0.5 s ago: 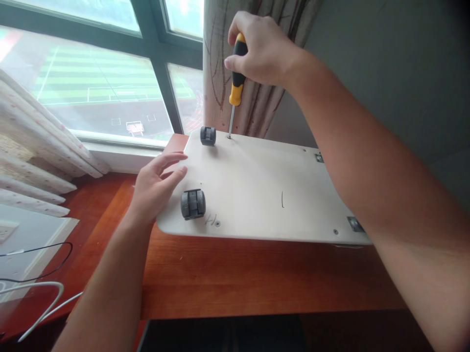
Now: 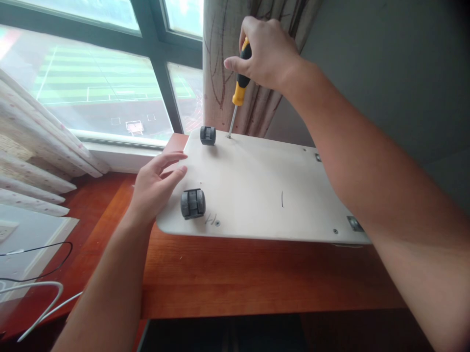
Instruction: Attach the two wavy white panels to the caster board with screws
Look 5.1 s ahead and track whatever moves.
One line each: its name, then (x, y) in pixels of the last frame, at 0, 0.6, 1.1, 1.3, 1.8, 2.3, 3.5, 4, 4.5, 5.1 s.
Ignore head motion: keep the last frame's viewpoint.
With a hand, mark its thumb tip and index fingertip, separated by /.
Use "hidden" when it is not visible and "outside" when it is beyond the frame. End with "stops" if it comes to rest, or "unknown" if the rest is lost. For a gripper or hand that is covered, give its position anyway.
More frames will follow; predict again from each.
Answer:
yellow and black screwdriver: (240, 88) (241, 90) (237, 89) (238, 90) (241, 89) (240, 91) (334, 169) (317, 297) (321, 291) (345, 286)
left hand: (189, 168)/(188, 159) (189, 168)/(188, 160) (188, 168)/(188, 160) (188, 168)/(188, 159) (188, 168)/(188, 160) (188, 169)/(188, 159) (182, 169)/(179, 157) (162, 224)/(152, 204) (175, 242)/(165, 224) (177, 238)/(169, 222)
right hand: (231, 66)/(242, 52) (237, 67)/(236, 59) (235, 71)/(232, 55) (228, 64)/(238, 52) (232, 65)/(239, 57) (237, 67)/(244, 58) (378, 167)/(385, 159) (347, 321)/(329, 292) (331, 305)/(317, 288) (338, 284)/(335, 280)

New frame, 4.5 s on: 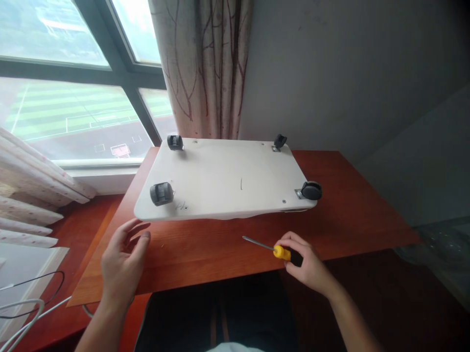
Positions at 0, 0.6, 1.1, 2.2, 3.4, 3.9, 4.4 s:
yellow and black screwdriver: (278, 251) (302, 246) (289, 244) (267, 240) (266, 235) stops
right hand: (288, 261)/(275, 250) (298, 246)/(295, 244) (289, 245)/(286, 243) (277, 242)/(265, 235) (225, 294)/(218, 252) (314, 228)/(308, 220) (312, 207)/(311, 199)

